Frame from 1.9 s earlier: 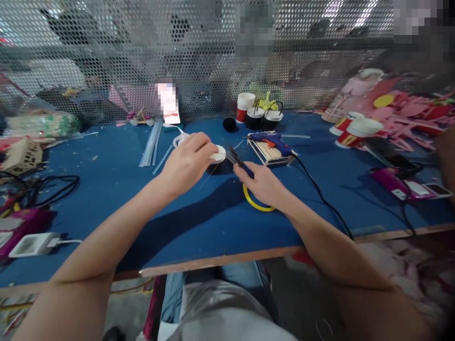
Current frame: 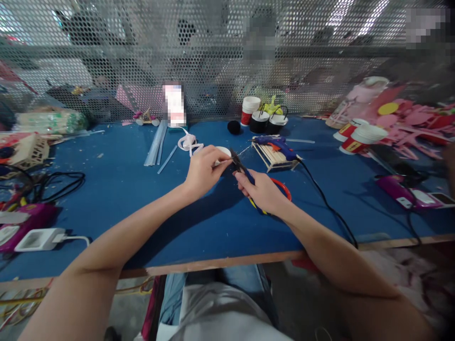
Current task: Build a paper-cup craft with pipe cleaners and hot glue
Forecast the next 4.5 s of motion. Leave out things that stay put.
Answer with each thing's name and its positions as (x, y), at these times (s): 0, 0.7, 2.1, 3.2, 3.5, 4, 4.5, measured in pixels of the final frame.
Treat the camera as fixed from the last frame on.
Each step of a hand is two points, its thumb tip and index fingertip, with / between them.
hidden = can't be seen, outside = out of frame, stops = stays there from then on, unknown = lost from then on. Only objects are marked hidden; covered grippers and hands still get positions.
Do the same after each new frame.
thin metal wire: (235, 156) (235, 157) (236, 156) (237, 155) (243, 150) (240, 155) (238, 156)
left hand: (232, 161)/(229, 163) (233, 167)/(230, 168) (231, 158)/(228, 168) (233, 160)/(228, 164) (227, 159)/(222, 146) (224, 166)/(232, 162) (229, 161)/(226, 162)
right hand: (236, 173)/(237, 182) (237, 173)/(236, 184) (237, 175)/(236, 177) (237, 177)/(233, 173) (242, 170)/(240, 176) (238, 173)/(244, 186) (237, 174)/(241, 186)

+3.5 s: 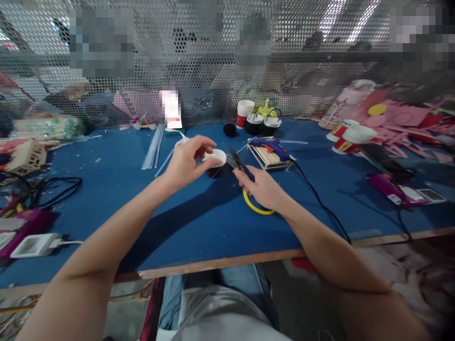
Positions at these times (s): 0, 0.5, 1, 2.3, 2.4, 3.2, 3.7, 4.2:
left hand: (221, 161)/(216, 149) (219, 167)/(226, 164) (223, 163)/(221, 164) (224, 165)/(224, 152) (221, 164)/(224, 157) (224, 158)/(222, 156) (226, 170)/(219, 166) (218, 168)/(225, 168)
right hand: (236, 171)/(235, 177) (232, 174)/(239, 187) (231, 175)/(236, 187) (237, 170)/(237, 176) (236, 171)/(236, 177) (237, 170)/(237, 170) (234, 173)/(235, 173) (232, 177)/(230, 177)

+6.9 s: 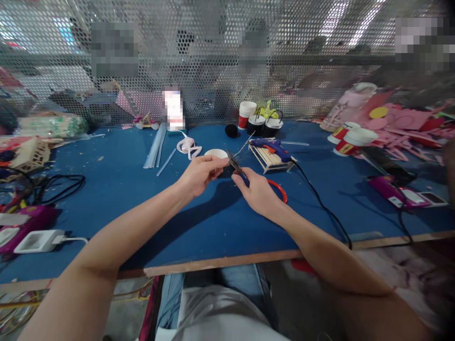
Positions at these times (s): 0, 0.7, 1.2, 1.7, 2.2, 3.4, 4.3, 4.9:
thin metal wire: (237, 153) (239, 152) (239, 152) (240, 153) (242, 151) (238, 148) (238, 148) (244, 147)
left hand: (229, 160)/(224, 170) (228, 163)/(226, 165) (228, 161)/(225, 164) (226, 162)/(227, 165) (227, 165)/(225, 164) (226, 168)/(223, 173) stops
right hand: (235, 175)/(234, 175) (235, 174)/(235, 173) (234, 176)/(232, 174) (233, 178)/(231, 176) (234, 177)/(234, 178) (235, 180)/(230, 180) (233, 180)/(232, 184) (236, 176)/(236, 175)

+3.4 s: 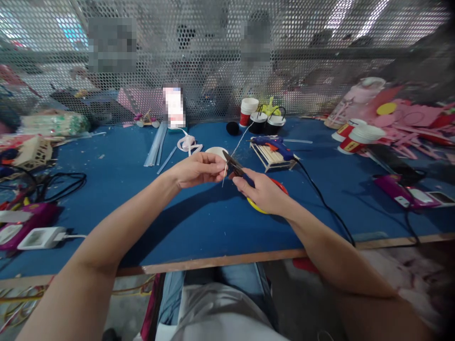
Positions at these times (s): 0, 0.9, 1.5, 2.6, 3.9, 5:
thin metal wire: (237, 145) (238, 146) (244, 144) (243, 142) (245, 142) (247, 139)
left hand: (225, 166)/(222, 171) (222, 169)/(219, 174) (224, 166)/(221, 166) (226, 171)/(222, 174) (226, 167)/(224, 163) (221, 163)/(221, 162)

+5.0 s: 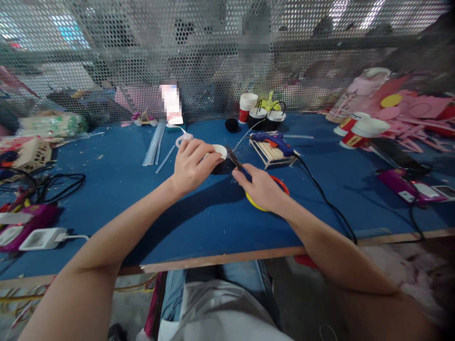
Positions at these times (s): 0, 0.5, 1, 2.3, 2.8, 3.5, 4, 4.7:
thin metal wire: (245, 135) (246, 136) (246, 136) (245, 136) (246, 132) (245, 135) (244, 143) (240, 147)
left hand: (219, 161)/(219, 160) (228, 159)/(223, 165) (223, 165)/(218, 166) (223, 157)/(218, 166) (222, 165)/(220, 163) (223, 158)/(219, 164) (220, 162)/(220, 162) (216, 165)/(220, 164)
right hand: (234, 172)/(233, 175) (234, 171)/(234, 171) (233, 171)/(234, 172) (234, 171)/(235, 171) (234, 171)/(233, 171) (234, 169)/(235, 168) (231, 173)/(230, 173) (232, 174)/(232, 184)

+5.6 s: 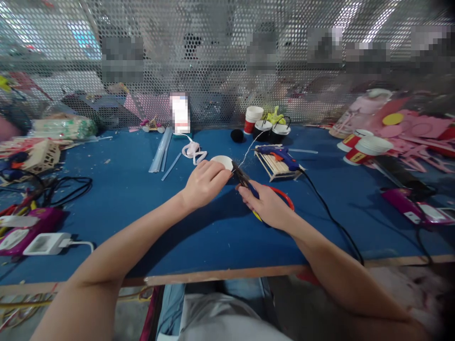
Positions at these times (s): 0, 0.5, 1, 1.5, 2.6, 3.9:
blue-handled pliers: (245, 182) (244, 182) (238, 204) (262, 174) (247, 180) (245, 183)
thin metal wire: (250, 149) (250, 148) (225, 190) (222, 153) (222, 172) (214, 200)
left hand: (228, 177)/(228, 178) (227, 176)/(227, 178) (221, 171)/(234, 173) (216, 160)/(221, 165) (228, 163)/(226, 168) (230, 171)/(226, 177)
right hand: (240, 187)/(238, 192) (239, 187)/(237, 187) (239, 214)/(231, 207) (256, 181)/(248, 173) (238, 190)/(238, 176) (238, 191)/(235, 180)

